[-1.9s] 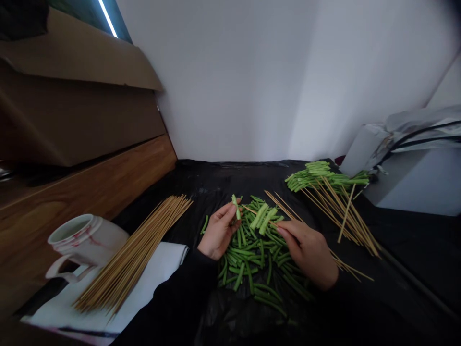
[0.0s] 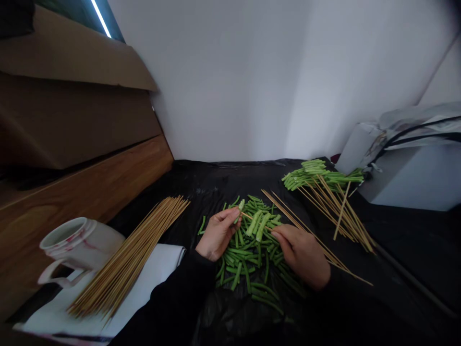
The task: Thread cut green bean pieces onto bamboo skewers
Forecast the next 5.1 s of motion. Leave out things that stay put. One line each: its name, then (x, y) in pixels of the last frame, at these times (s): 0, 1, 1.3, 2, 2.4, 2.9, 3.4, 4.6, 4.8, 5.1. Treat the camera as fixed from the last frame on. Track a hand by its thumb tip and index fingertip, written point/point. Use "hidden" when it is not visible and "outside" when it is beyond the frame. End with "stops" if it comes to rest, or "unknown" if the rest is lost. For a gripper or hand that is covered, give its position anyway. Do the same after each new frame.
bamboo skewer with green bean pieces: (264, 226) (267, 225) (264, 227) (268, 219) (280, 208) (277, 215) (267, 226) (265, 221) stops
green bean piece: (239, 210) (245, 211) (245, 211) (256, 211) (271, 202) (268, 207) (256, 215) stops
left hand: (242, 212)/(241, 211) (245, 215)/(246, 214) (246, 215)/(248, 215) (250, 217)/(253, 216) (246, 212)/(254, 216) (247, 214)/(254, 217) (264, 231)/(265, 226) (239, 211)/(238, 204) stops
right hand: (276, 234)/(271, 237) (275, 235)/(272, 240) (274, 236)/(271, 243) (282, 225)/(279, 231) (288, 221)/(289, 227) (287, 228)/(286, 230) (278, 230)/(274, 235) (277, 232)/(269, 227) stops

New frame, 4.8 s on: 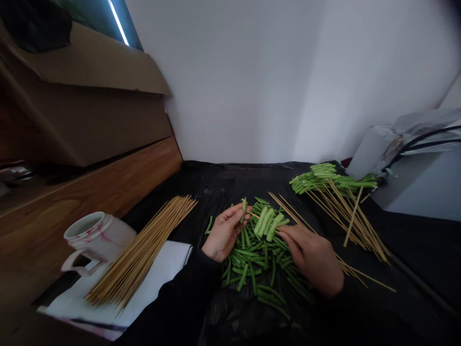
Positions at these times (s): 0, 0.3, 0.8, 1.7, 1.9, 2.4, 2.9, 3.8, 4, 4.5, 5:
bamboo skewer with green bean pieces: (272, 225) (272, 224) (272, 224) (272, 227) (270, 232) (271, 227) (281, 216) (278, 218) (278, 218) (275, 220) (269, 226)
green bean piece: (243, 210) (245, 211) (246, 211) (248, 213) (254, 223) (255, 219) (267, 208) (264, 211) (264, 211) (261, 213) (255, 220)
left hand: (245, 211)/(246, 205) (246, 213)/(248, 207) (246, 212)/(247, 208) (248, 216)/(247, 211) (254, 220)/(254, 217) (257, 221)/(256, 221) (244, 209)/(246, 210) (248, 232)/(257, 228) (250, 232)/(253, 232) (246, 214)/(247, 208) (245, 214)/(247, 209)
right hand: (283, 236)/(275, 231) (283, 235)/(276, 232) (282, 235)/(276, 232) (284, 237)/(277, 234) (282, 239)/(275, 238) (282, 237)/(275, 235) (293, 228)/(286, 224) (290, 229)/(284, 225) (290, 229)/(284, 225) (288, 231)/(281, 228) (282, 236)/(276, 234)

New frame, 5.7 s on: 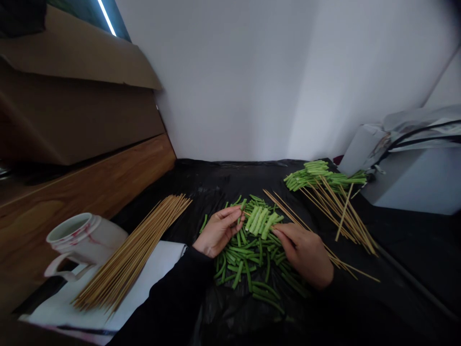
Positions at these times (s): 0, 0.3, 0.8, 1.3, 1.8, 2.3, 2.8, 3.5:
green bean piece: (241, 210) (242, 211) (243, 211) (245, 215) (248, 218) stops
left hand: (242, 213)/(242, 207) (242, 213)/(242, 208) (244, 214)/(243, 210) (246, 217)/(245, 212) (247, 218)/(246, 214) (247, 219)/(247, 215) (248, 220)/(248, 216) (249, 222)/(248, 219)
right hand: (277, 233)/(271, 231) (277, 233)/(271, 231) (277, 234)/(271, 231) (277, 235)/(272, 236) (277, 236)/(273, 240) (277, 237)/(272, 241) stops

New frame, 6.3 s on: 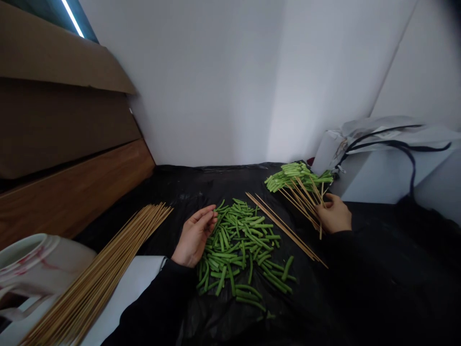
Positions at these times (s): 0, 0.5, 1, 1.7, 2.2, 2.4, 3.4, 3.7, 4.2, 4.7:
bamboo skewer full of green beans: (321, 199) (321, 189) (320, 193) (317, 201) stops
bamboo skewer: hidden hidden hidden (279, 219) (279, 226) (280, 229) (262, 227) stops
left hand: (216, 213)/(215, 207) (216, 213)/(216, 207) (217, 213)/(217, 208) (217, 214)/(217, 209) (217, 214)/(217, 209) (217, 214)/(217, 209) (225, 217)/(226, 217) (229, 224)/(222, 233) (225, 238)/(222, 237) (225, 219)/(226, 217)

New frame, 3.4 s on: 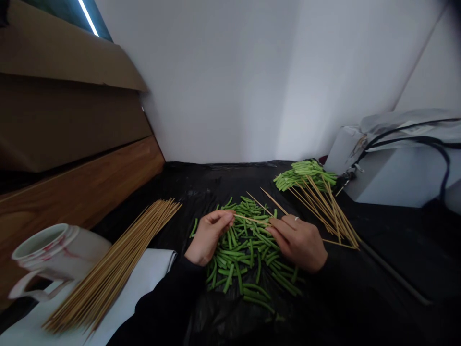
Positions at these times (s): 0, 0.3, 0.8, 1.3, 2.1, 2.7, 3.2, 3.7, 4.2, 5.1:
left hand: (233, 215)/(234, 215) (237, 222)/(230, 231) (233, 235)/(230, 235) (233, 217)/(234, 214) (232, 215)/(236, 212) (234, 218)/(232, 212) (232, 216)/(232, 211) (232, 216)/(232, 212) (233, 218)/(234, 214) (238, 221)/(239, 216)
right hand: (272, 229)/(268, 224) (274, 229)/(265, 221) (274, 229)/(266, 225) (277, 229)/(265, 220) (273, 231)/(263, 224) (274, 231)/(263, 224) (274, 232)/(263, 224) (274, 232)/(263, 225) (273, 235)/(262, 231) (270, 237)/(264, 240)

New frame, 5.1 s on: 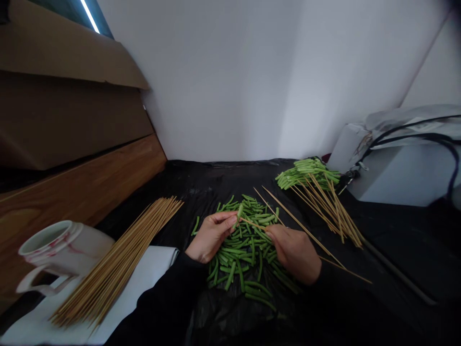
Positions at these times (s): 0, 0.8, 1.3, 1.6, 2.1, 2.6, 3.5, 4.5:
bamboo skewer: (269, 232) (268, 231) (268, 233) (267, 237) (266, 238) (285, 214) (290, 212) (269, 228)
green bean piece: (239, 213) (242, 215) (247, 219) (250, 221) (255, 225) (276, 210) (279, 205) (258, 225)
green bean piece: hidden hidden hidden hidden hidden hidden (264, 212) (237, 211)
left hand: (239, 219)/(241, 214) (243, 222)/(244, 217) (247, 225)/(246, 222) (250, 227)/(249, 227) (254, 232)/(253, 230) (250, 226)/(253, 222) (263, 217)/(262, 215) (238, 217)/(236, 211)
right hand: (272, 235)/(265, 238) (270, 234)/(265, 239) (268, 235)/(265, 241) (266, 236)/(264, 245) (264, 237)/(265, 246) (283, 216)/(283, 221) (288, 214)/(283, 210) (276, 235)/(262, 225)

